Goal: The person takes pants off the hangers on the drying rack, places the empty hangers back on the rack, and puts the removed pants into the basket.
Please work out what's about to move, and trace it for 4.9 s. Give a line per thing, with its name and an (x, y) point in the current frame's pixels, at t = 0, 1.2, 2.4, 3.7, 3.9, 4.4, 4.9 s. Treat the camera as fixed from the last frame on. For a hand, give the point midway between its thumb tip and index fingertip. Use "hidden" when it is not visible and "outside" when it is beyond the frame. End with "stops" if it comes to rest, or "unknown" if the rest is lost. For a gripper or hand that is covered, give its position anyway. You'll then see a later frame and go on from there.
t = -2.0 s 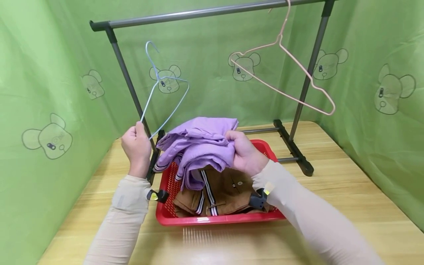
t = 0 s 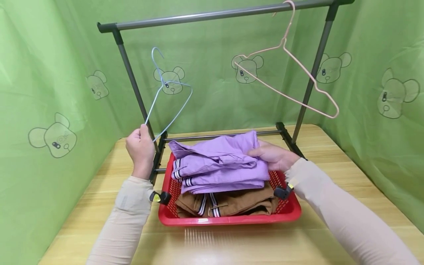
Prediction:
purple pants: (221, 164) (220, 170) (219, 174) stops
right hand: (252, 151) (251, 155) (247, 171) (248, 171) (248, 168) (250, 162) (254, 159)

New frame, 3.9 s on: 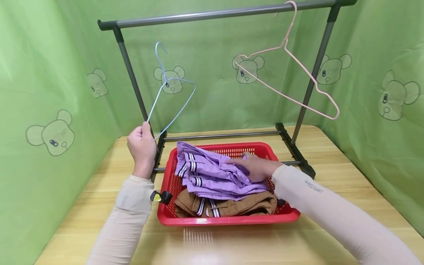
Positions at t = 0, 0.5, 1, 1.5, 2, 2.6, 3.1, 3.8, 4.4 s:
light blue wire hanger: (170, 99) (168, 97) (168, 92) (168, 85) (168, 79) (167, 73) (167, 70) (164, 78) (162, 80)
left hand: (159, 130) (158, 129) (158, 127) (156, 124) (155, 119) (155, 117) (161, 109) (165, 108) (159, 116)
right hand: (248, 169) (250, 163) (254, 159) (261, 155) (272, 159) (282, 161) (283, 154) (281, 156) (281, 158)

